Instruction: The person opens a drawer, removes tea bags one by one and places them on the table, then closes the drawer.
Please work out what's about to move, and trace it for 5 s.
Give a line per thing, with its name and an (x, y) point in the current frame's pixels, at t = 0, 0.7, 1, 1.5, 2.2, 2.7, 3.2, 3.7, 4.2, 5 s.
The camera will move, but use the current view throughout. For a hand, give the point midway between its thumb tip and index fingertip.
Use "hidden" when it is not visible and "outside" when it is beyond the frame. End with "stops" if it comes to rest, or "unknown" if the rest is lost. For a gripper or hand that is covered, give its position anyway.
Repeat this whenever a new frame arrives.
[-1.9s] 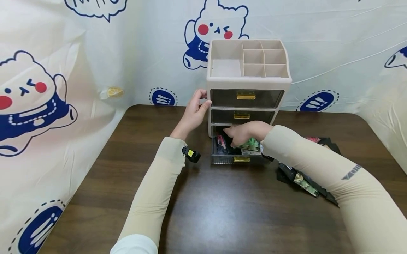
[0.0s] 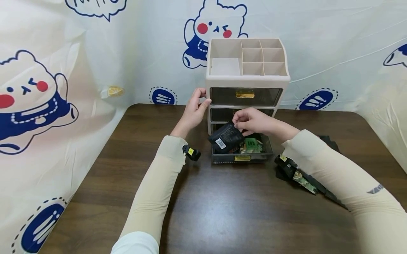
black tea bag with barcode: (226, 138) (281, 120) (306, 129) (309, 140) (302, 143) stops
right hand: (230, 126) (288, 114) (313, 125) (316, 136) (298, 125) (251, 128) (240, 133) (241, 140) (243, 135) (254, 128)

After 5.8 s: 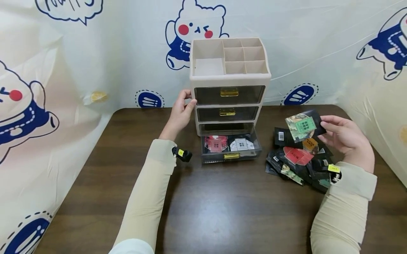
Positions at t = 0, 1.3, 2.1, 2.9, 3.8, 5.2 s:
tea bag with light green label: (305, 126) hidden hidden hidden hidden (290, 134)
tea bag with white label: (241, 145) (241, 145) (241, 145) (239, 144) (241, 142) (301, 144)
right hand: (313, 121) (246, 124) (223, 131) (226, 126) (231, 131) (303, 130)

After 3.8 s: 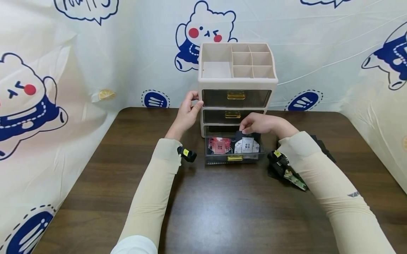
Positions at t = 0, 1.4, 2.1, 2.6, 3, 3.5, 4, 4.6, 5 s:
tea bag with white label: (247, 144) (307, 148) stops
black tea bag with barcode: hidden (244, 145) (244, 145) (244, 145) (244, 145) (244, 145) (246, 144) (247, 144) (251, 138)
right hand: (237, 133) (307, 135) (301, 123) (247, 124) (233, 130) (230, 135) (234, 129) (236, 134) (247, 124)

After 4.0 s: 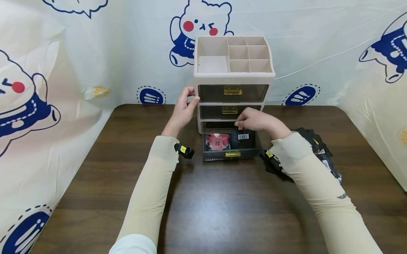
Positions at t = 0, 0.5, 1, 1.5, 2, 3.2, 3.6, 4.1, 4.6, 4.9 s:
black tea bag with barcode: (243, 140) (244, 140) (248, 134) (293, 125) hidden (309, 142) stops
right hand: (231, 125) (233, 130) (244, 120) (297, 113) unknown

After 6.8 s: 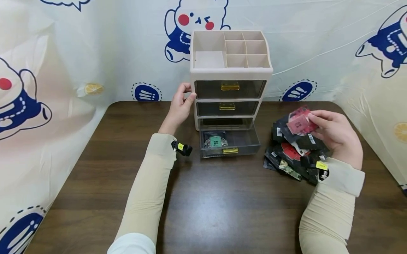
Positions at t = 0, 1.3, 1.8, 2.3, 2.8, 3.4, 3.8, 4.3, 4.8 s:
tea bag with pink label: (300, 123) hidden (305, 137) stops
tea bag with teal label: (216, 141) (216, 141) (216, 141) (216, 141) (216, 141) (217, 140) (219, 140) (229, 129) (262, 119)
right hand: (301, 115) (267, 112) (217, 117) (204, 128) (203, 131) (207, 130) (208, 129) (224, 113) (261, 104)

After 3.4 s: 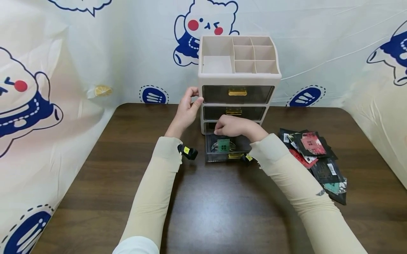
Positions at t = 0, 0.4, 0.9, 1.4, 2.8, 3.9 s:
tea bag with teal label: (223, 144) (225, 144) (236, 133) (270, 124) (288, 125) (288, 125)
right hand: (213, 134) (214, 133) (231, 118) (269, 110) (309, 123) unknown

